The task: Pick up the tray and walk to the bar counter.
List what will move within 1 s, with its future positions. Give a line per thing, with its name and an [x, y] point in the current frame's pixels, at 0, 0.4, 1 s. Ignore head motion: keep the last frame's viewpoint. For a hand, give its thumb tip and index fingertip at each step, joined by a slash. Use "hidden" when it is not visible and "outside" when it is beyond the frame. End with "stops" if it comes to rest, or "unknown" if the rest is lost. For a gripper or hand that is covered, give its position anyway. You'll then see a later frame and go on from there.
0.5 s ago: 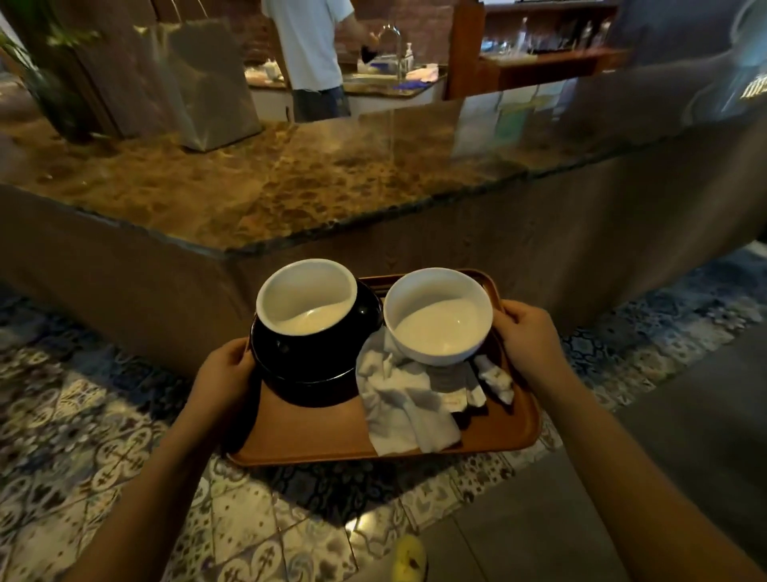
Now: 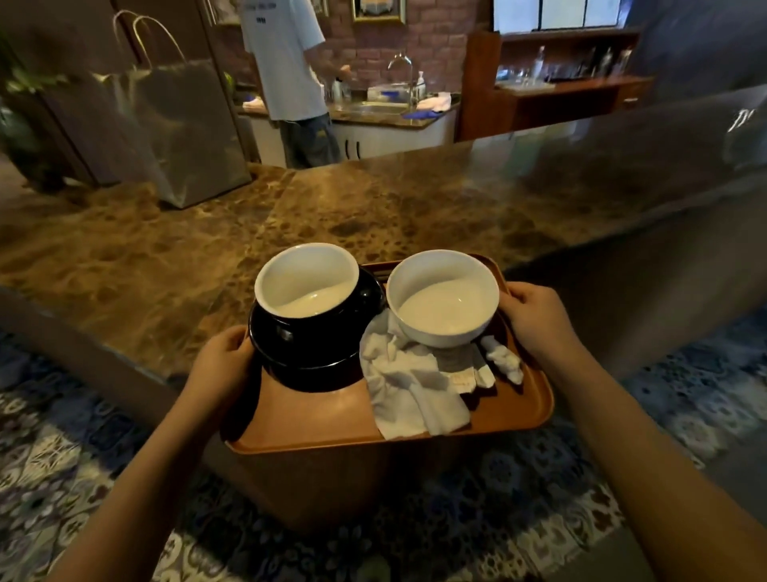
orange-brown tray with bowls and napkins: [386, 356] [392, 273] [380, 226]
left hand: [265, 323]/[269, 348] [298, 251]/[298, 267] [306, 214]/[307, 224]
right hand: [490, 286]/[489, 314] [469, 220]/[469, 245] [438, 187]/[438, 204]

